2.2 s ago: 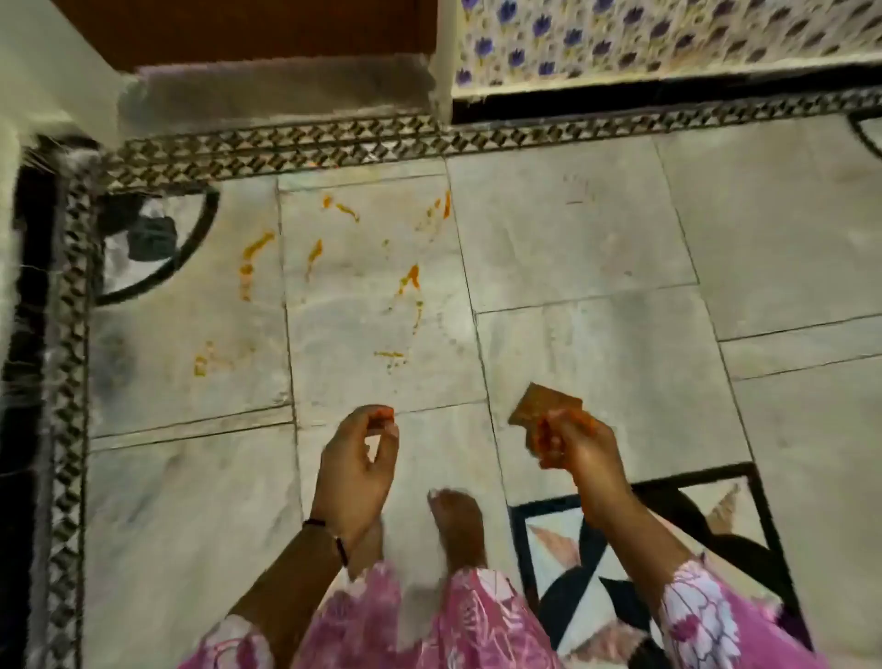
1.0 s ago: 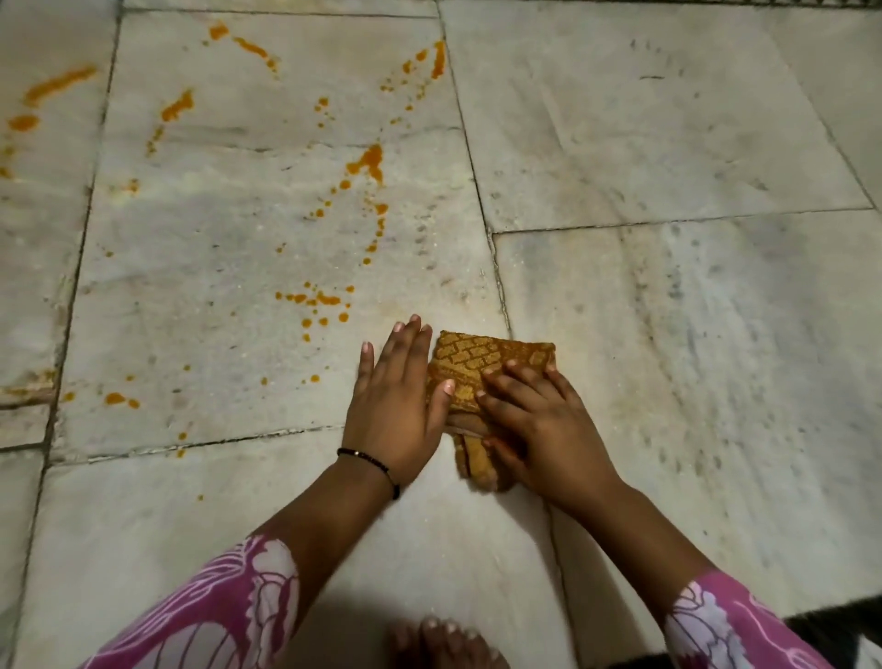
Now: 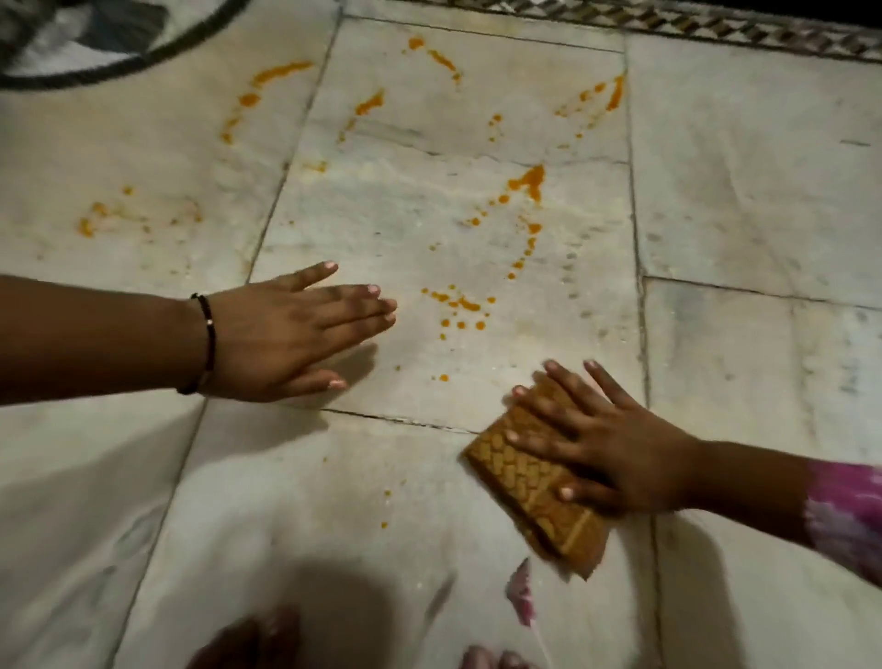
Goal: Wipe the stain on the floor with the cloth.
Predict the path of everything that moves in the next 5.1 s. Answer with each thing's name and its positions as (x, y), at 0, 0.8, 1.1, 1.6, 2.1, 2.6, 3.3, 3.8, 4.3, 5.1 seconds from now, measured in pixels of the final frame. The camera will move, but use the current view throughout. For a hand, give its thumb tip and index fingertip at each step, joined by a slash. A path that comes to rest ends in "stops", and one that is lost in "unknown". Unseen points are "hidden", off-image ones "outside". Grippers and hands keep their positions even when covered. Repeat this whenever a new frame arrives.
mustard-brown patterned cloth: (540, 476) (452, 534) (414, 431) (424, 398) (384, 383) (382, 419) (474, 408) (461, 376) (518, 326) (416, 330)
left hand: (355, 359)/(382, 304) (314, 398)/(313, 328) (308, 397)/(293, 330) (298, 459)/(283, 392) (286, 453)/(266, 380) (322, 438)/(304, 361) (367, 480)/(355, 398) (365, 480)/(355, 398) (365, 480)/(352, 397) (335, 453)/(299, 380)
right hand: (553, 491)/(511, 429) (419, 605)/(400, 517) (388, 466)/(378, 413) (398, 421)/(395, 371) (364, 423)/(351, 372) (348, 462)/(339, 398) (440, 427)/(440, 375) (424, 381)/(432, 335) (480, 320)/(496, 279) (402, 371)/(371, 328)

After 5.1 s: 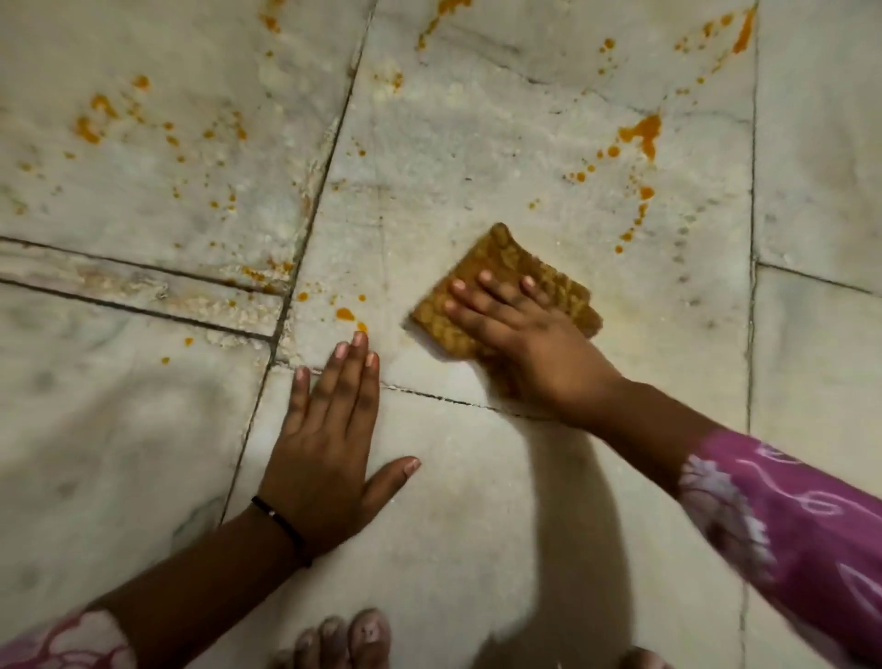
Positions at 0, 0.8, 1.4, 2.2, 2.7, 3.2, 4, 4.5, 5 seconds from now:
mustard-brown patterned cloth: (504, 303) (511, 332) (516, 359) (619, 293) (582, 303) (597, 336) (472, 245) (549, 257) (605, 296)
left hand: (413, 443)/(366, 355) (398, 442)/(323, 344) (402, 444)/(339, 346) (425, 390)/(409, 312) (425, 392)/(406, 307) (425, 392)/(406, 309) (422, 381)/(358, 278) (425, 379)/(356, 279) (426, 380)/(372, 287)
right hand: (485, 350)/(448, 296) (484, 390)/(453, 324) (480, 422)/(455, 350) (579, 307)/(572, 257) (532, 320)/(543, 256) (543, 350)/(556, 293) (428, 256)/(431, 202) (505, 254)/(513, 209) (565, 282)/(584, 239)

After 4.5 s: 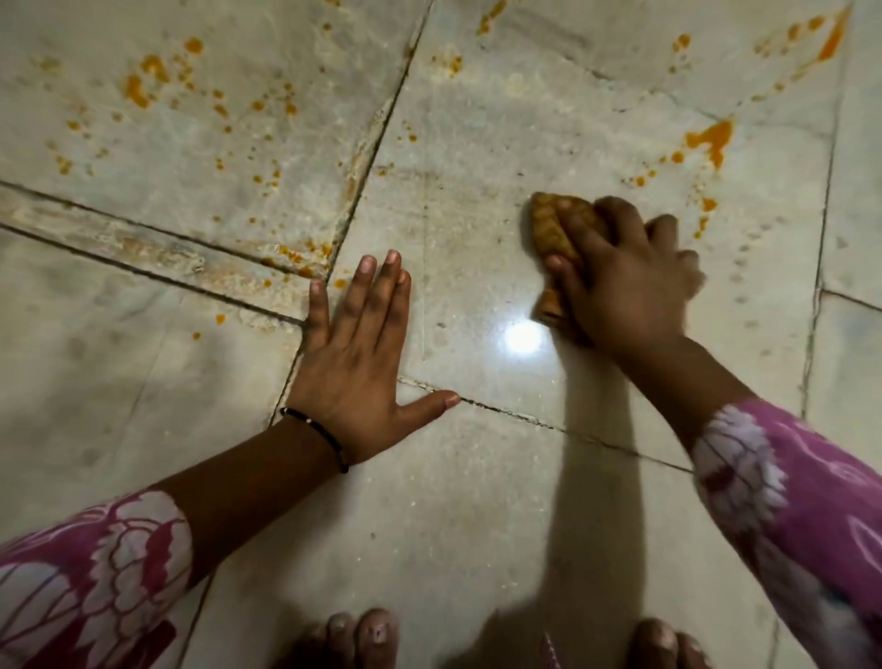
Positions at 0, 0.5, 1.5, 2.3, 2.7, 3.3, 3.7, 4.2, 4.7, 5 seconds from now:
mustard-brown patterned cloth: (599, 265) (656, 311) (650, 391) (597, 229) (605, 345) (694, 403) (576, 414) (513, 340) (358, 336) (469, 269)
left hand: (458, 381)/(395, 270) (459, 382)/(411, 280) (465, 454)/(450, 340) (464, 453)/(450, 340) (465, 454)/(449, 340) (466, 451)/(448, 342) (466, 451)/(450, 342) (395, 469)/(386, 377) (309, 397)/(235, 294) (307, 381)/(201, 284)
right hand: (553, 258)/(565, 211) (615, 292)/(638, 248) (617, 395)/(625, 337) (561, 222)/(567, 164) (587, 365)/(574, 303) (648, 395)/(669, 343) (526, 423)/(534, 356) (496, 364)/(460, 315) (303, 371)/(265, 315) (427, 285)/(410, 227)

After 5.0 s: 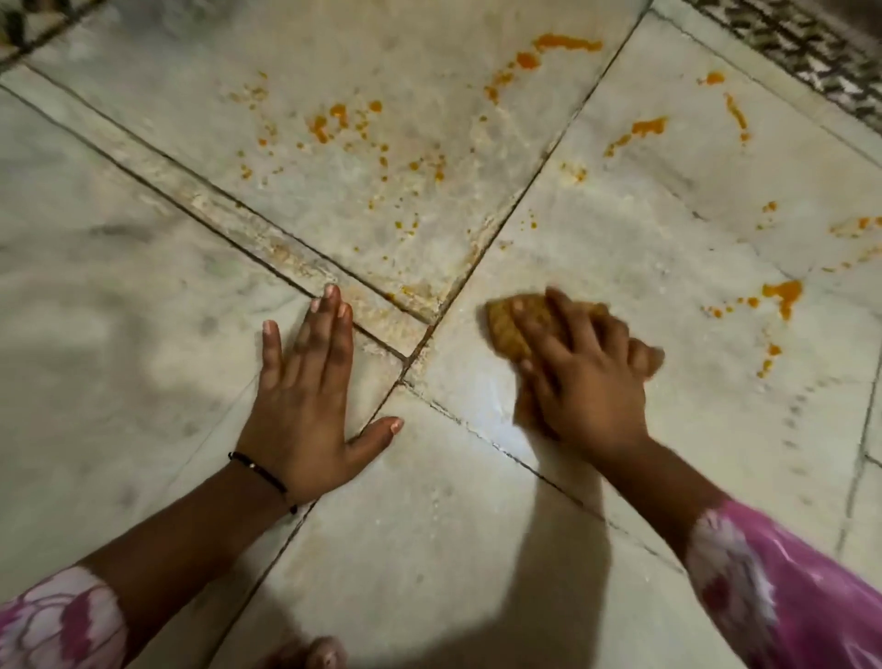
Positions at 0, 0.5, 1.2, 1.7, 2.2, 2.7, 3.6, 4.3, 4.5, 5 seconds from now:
mustard-brown patterned cloth: (565, 352) (348, 320) (517, 317) (577, 316) (550, 271) (554, 244) (595, 382) (553, 300) (445, 304) (433, 238)
left hand: (400, 412)/(340, 303) (282, 400)/(204, 315) (325, 439)/(275, 349) (401, 415)/(374, 326) (400, 413)/(375, 325) (400, 413)/(375, 325) (399, 414)/(374, 326) (402, 411)/(372, 323) (402, 409)/(350, 308) (404, 410)/(341, 303)
right hand: (523, 355)/(519, 301) (334, 381)/(297, 317) (477, 309)/(480, 265) (541, 305)/(547, 265) (519, 248)/(515, 214) (528, 228)/(521, 187) (564, 372)/(557, 325) (517, 274)/(518, 247) (412, 298)/(401, 263) (400, 229)/(380, 192)

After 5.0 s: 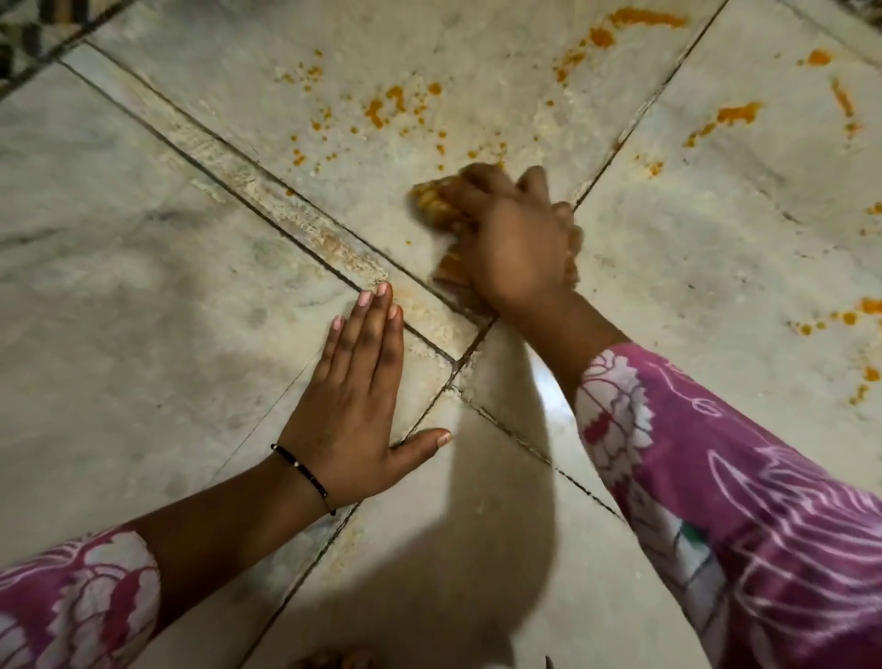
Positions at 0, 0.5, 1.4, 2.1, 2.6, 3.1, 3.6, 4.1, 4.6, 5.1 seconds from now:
mustard-brown patterned cloth: (489, 234) (470, 222) (589, 312) (570, 303) (717, 441) (746, 510) (832, 505) (830, 453) (816, 376) (803, 292)
left hand: (451, 418)/(391, 301) (453, 422)/(390, 301) (452, 419)/(392, 301) (452, 425)/(421, 324) (472, 405)/(492, 299) (755, 390)/(708, 300) (713, 401)/(687, 314) (709, 402)/(688, 315) (709, 401)/(689, 314) (700, 399)/(682, 313)
right hand: (455, 224)/(436, 182) (437, 205)/(410, 164) (549, 287)/(537, 254) (525, 305)/(510, 269) (734, 500)/(676, 419) (692, 532)/(680, 465) (779, 503)/(765, 439) (788, 427)/(783, 380) (777, 352)/(770, 312) (766, 272)/(751, 237)

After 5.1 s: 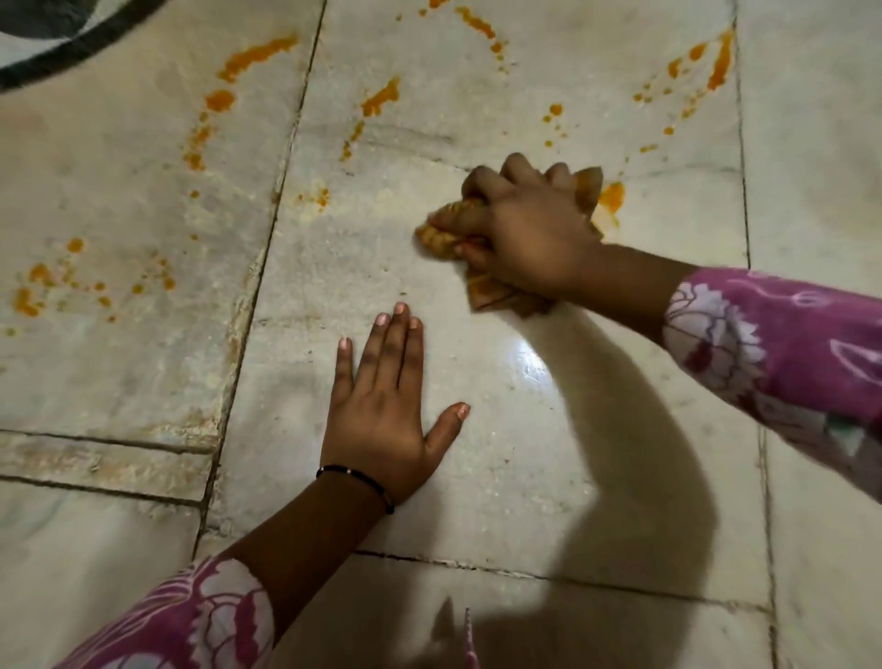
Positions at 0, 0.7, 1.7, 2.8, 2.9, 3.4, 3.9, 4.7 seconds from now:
mustard-brown patterned cloth: (507, 237) (530, 334) (589, 290) (717, 280) (645, 270) (729, 241) (701, 237) (569, 208)
left hand: (457, 396)/(410, 321) (459, 393)/(400, 320) (460, 396)/(403, 320) (460, 396)/(405, 316) (462, 396)/(407, 317) (505, 294)/(462, 204) (521, 262)/(460, 187) (520, 266)/(463, 193)
right hand: (456, 244)/(441, 210) (485, 345)/(458, 308) (529, 285)/(524, 248) (655, 251)/(661, 214) (582, 255)/(586, 215) (675, 221)/(676, 182) (651, 204)/(658, 175) (524, 211)/(519, 166)

